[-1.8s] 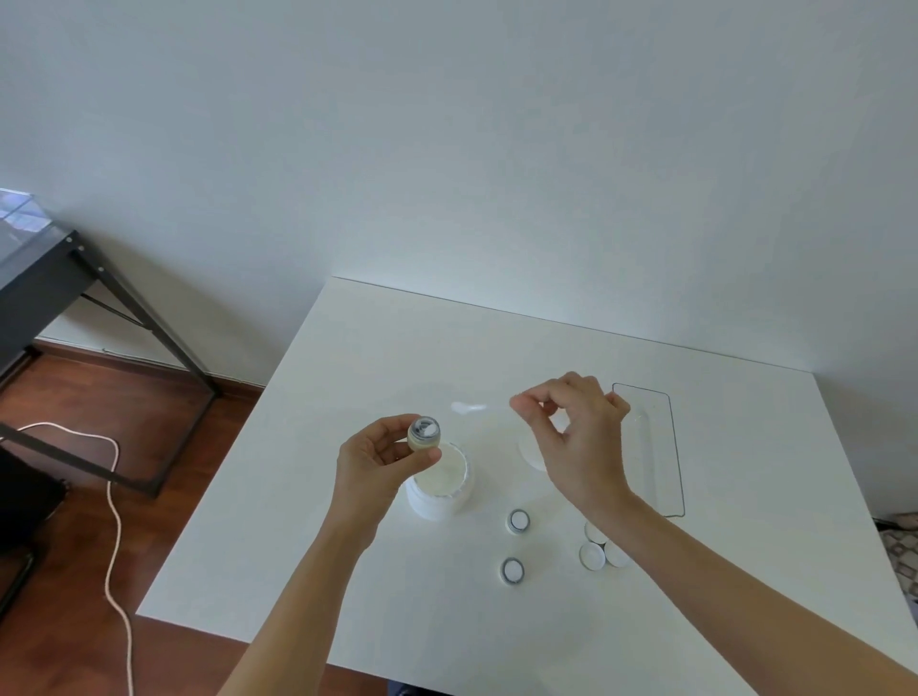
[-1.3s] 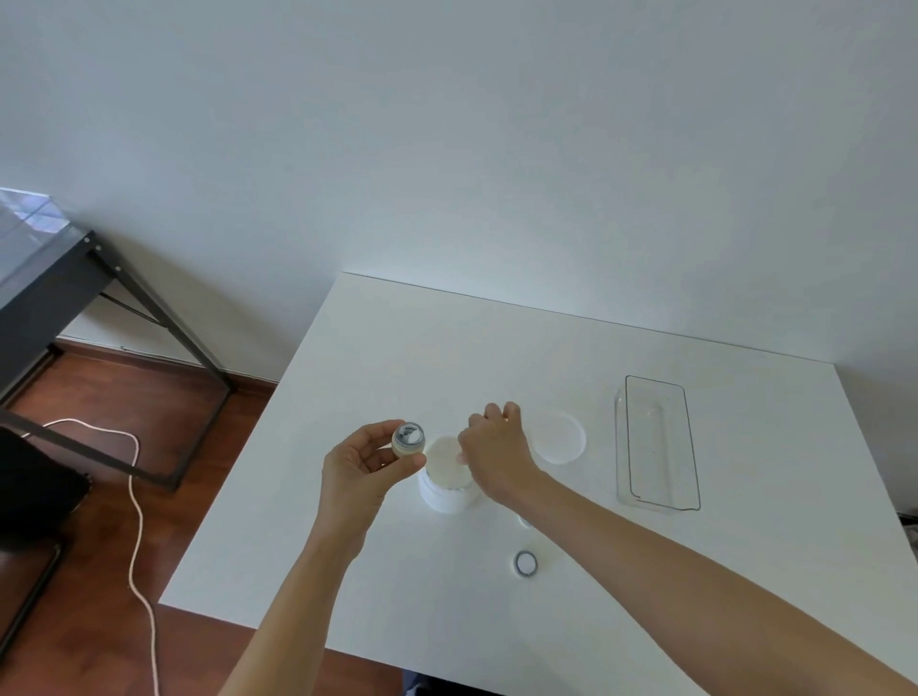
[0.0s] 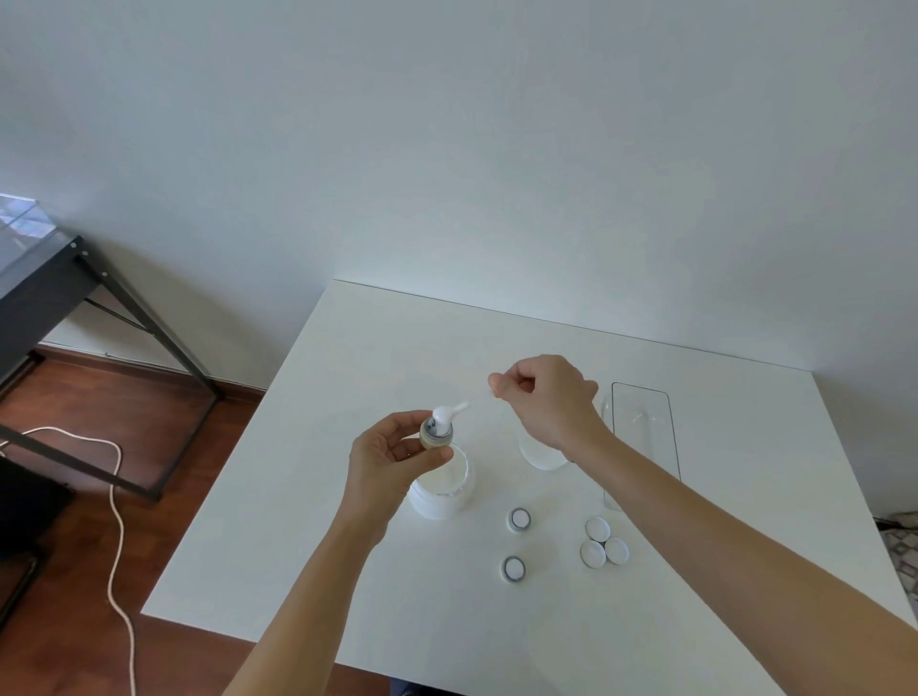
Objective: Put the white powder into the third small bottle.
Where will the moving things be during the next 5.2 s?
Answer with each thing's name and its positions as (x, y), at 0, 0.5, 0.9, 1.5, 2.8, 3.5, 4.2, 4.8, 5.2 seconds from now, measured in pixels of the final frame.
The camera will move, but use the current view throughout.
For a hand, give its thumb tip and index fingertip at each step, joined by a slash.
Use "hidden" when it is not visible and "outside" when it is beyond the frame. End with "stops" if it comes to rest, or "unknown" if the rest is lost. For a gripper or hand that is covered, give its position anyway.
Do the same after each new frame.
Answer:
small glass jar: (436, 433) (438, 430) (434, 426) (402, 435) (425, 431) (434, 424) (434, 416) (432, 423) (391, 438)
clear plastic spoon: (466, 403) (460, 423) (462, 429) (454, 462) (463, 406) (466, 390) (463, 413) (481, 385) (454, 450)
left hand: (447, 457)/(436, 420) (452, 448)/(441, 418) (448, 445)/(437, 416) (413, 456)/(401, 423) (438, 449)/(434, 417) (438, 439)/(443, 413) (434, 428)/(448, 411) (439, 440)/(438, 409) (399, 454)/(399, 430)
right hand: (493, 368)/(502, 396) (479, 401)/(496, 418) (489, 418)/(500, 429) (453, 447)/(467, 456) (488, 388)/(491, 408) (500, 365)/(503, 388) (482, 401)/(489, 410) (517, 371)/(524, 396) (453, 424)/(462, 435)

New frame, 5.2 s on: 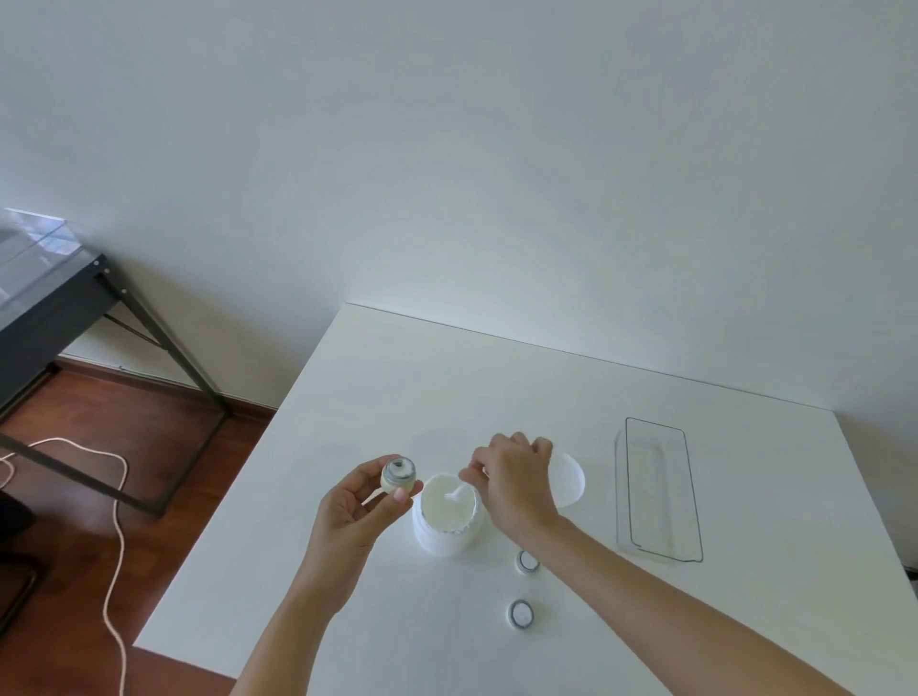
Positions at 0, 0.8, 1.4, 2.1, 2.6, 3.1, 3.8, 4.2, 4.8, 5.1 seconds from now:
small glass jar: (399, 475) (413, 474) (437, 474) (442, 465) (438, 461) (442, 469) (447, 473) (446, 470) (430, 457) (390, 470)
clear plastic spoon: (462, 487) (487, 463) (479, 450) (467, 448) (469, 457) (485, 440) (476, 445) (486, 438) (478, 449) (477, 468)
left hand: (406, 493)/(407, 466) (424, 494)/(417, 462) (451, 495)/(445, 458) (450, 480)/(454, 457) (445, 476)/(449, 455) (453, 491)/(448, 456) (450, 482)/(460, 456) (448, 486)/(455, 448) (444, 481)/(429, 445) (406, 491)/(389, 459)
right hand: (462, 459)/(471, 471) (514, 444)/(514, 471) (513, 419)/(515, 450) (495, 423)/(496, 439) (500, 441)/(506, 455) (521, 415)/(526, 446) (505, 413)/(513, 444) (515, 402)/(523, 428) (509, 427)/(507, 460) (501, 444)/(506, 468)

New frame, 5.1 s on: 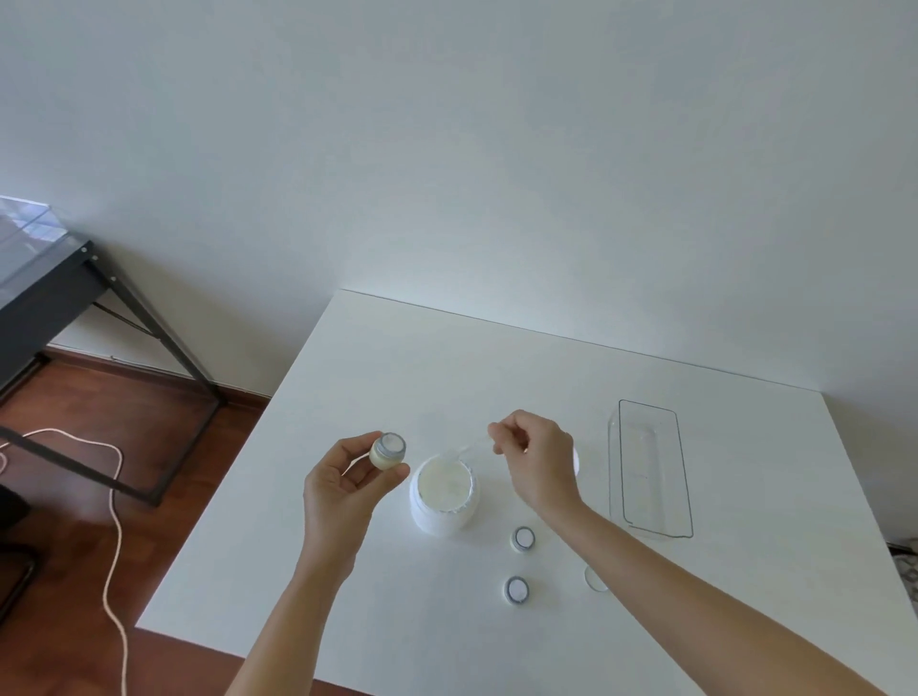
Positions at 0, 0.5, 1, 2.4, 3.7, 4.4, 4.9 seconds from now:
small glass jar: (387, 451) (385, 456) (381, 460) (397, 457) (432, 452) stops
clear plastic spoon: (473, 448) (485, 490) (475, 456) (480, 453) (492, 426) (472, 439) (485, 430)
left hand: (403, 471)/(386, 440) (401, 476)/(385, 446) (396, 480)/(379, 449) (410, 476)/(398, 443) (442, 474)/(436, 436) (434, 462)/(442, 431) (438, 477)/(441, 439)
right hand: (497, 425)/(501, 447) (529, 478)/(512, 493) (498, 430)/(507, 450) (509, 454)/(507, 462) (533, 419)/(528, 439) (507, 418)/(504, 439) (521, 408)/(516, 428)

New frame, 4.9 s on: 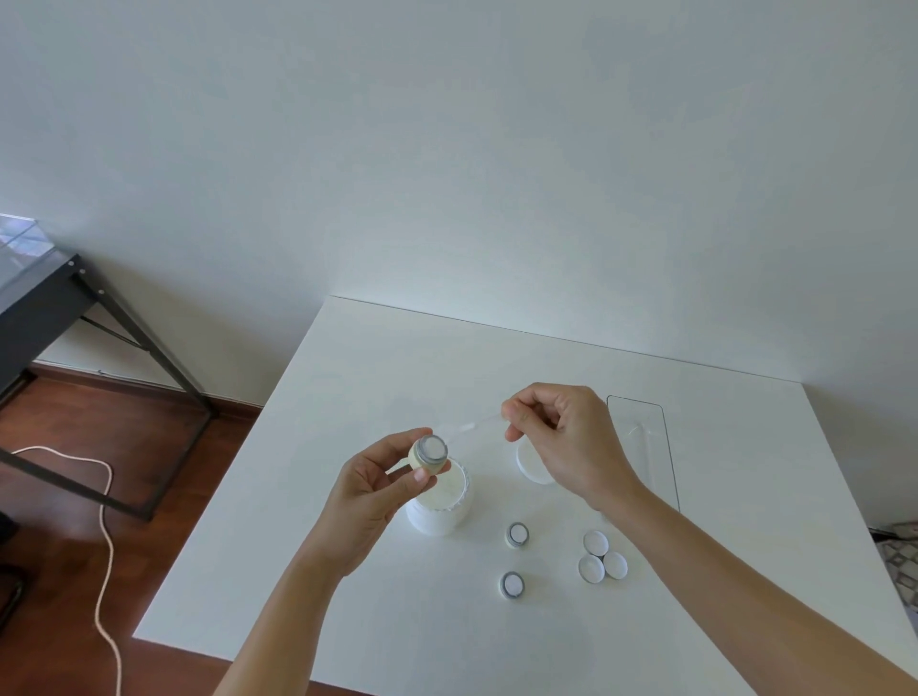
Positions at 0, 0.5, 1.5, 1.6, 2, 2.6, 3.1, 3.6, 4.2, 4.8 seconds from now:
small glass jar: (427, 455) (425, 447) (392, 446) (396, 448) (399, 448) (433, 445) (430, 444) (435, 446) (435, 449) (428, 443)
clear plastic spoon: (475, 425) (469, 435) (466, 465) (471, 467) (479, 455) (466, 415) (466, 423) (483, 413) (483, 424) (477, 433)
left hand: (431, 473)/(433, 436) (436, 469)/(425, 433) (400, 469)/(397, 440) (406, 467)/(403, 442) (412, 469)/(407, 444) (424, 447)/(446, 437) (415, 441)/(445, 434) (433, 452)/(442, 429) (422, 444)/(450, 431) (432, 459)/(431, 427)
right hand: (509, 403)/(505, 422) (501, 420)/(499, 440) (492, 451)/(494, 473) (499, 459)/(498, 475) (506, 455)/(507, 463) (500, 410)/(493, 420) (502, 425)/(495, 425) (516, 403)/(510, 422) (507, 403)/(506, 420) (508, 419)/(501, 434)

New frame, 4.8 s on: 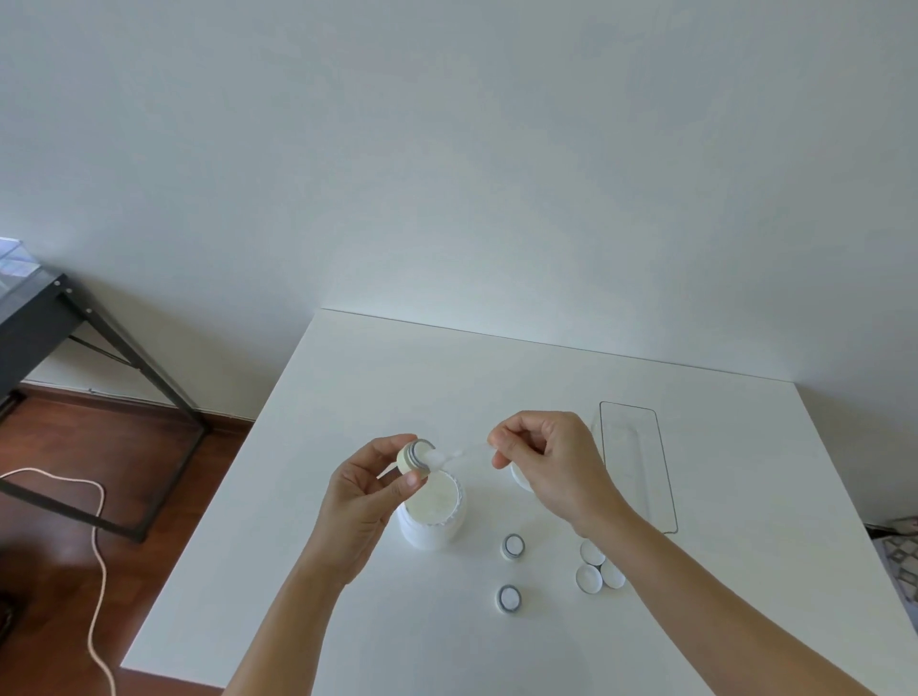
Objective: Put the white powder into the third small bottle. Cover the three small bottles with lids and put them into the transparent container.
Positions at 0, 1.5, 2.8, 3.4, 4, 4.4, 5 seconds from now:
small glass jar: (416, 459) (385, 485) (451, 486) (557, 525) (637, 563) (668, 574) (637, 567)
clear plastic spoon: (460, 452) (470, 490) (543, 482) stops
small gold lid with white lining: (612, 575) (612, 575) (612, 575) (612, 575) (691, 579) (696, 569) (661, 571)
left hand: (421, 476)/(420, 442) (388, 505)/(385, 477) (449, 506)/(449, 480) (547, 531)/(559, 512) (634, 579)/(634, 542) (672, 583)/(661, 551) (646, 581)/(633, 548)
right hand: (497, 432)/(490, 448) (503, 478)/(500, 497) (559, 492)/(556, 490) (637, 602)/(633, 559) (686, 607)/(685, 569) (700, 577)/(677, 540) (651, 596)/(656, 565)

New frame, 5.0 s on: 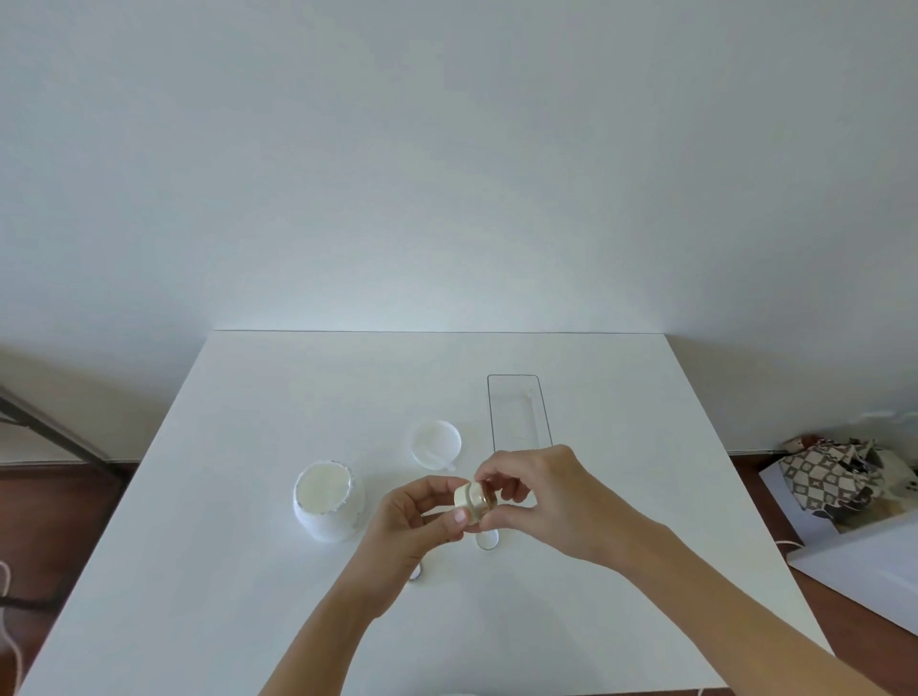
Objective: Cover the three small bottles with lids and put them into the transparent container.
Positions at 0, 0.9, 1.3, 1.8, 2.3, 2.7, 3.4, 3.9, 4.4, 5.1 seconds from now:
small glass jar: (469, 501) (465, 491) (467, 493) (464, 490) (474, 488) (490, 512) (512, 531) (526, 544) stops
small gold lid with white lining: (483, 498) (476, 489) (476, 492) (475, 491) (484, 488) (498, 512) (515, 529) (527, 541) stops
small glass jar: (415, 571) (415, 571) (415, 571) (415, 571) (415, 571) (415, 571) (415, 571) (407, 565) (427, 525) (442, 482)
small gold lid with white lining: (488, 538) (488, 538) (488, 538) (488, 538) (488, 538) (488, 538) (488, 538) (486, 533) (466, 497) (450, 473)
left hand: (470, 510)/(474, 487) (465, 497)/(468, 475) (468, 502)/(471, 479) (470, 503)/(466, 473) (476, 505)/(474, 476) (465, 558)/(453, 497) (418, 587)/(410, 557) (418, 584)/(409, 559) (438, 547)/(432, 517) (458, 505)/(442, 477)
right hand: (475, 521)/(479, 495) (476, 507)/(467, 466) (475, 486)/(485, 493) (470, 475)/(478, 491) (472, 476)/(482, 481) (489, 509)/(496, 517) (515, 547)/(504, 511) (488, 546)/(472, 525) (456, 500)/(481, 502) (440, 478)/(444, 463)

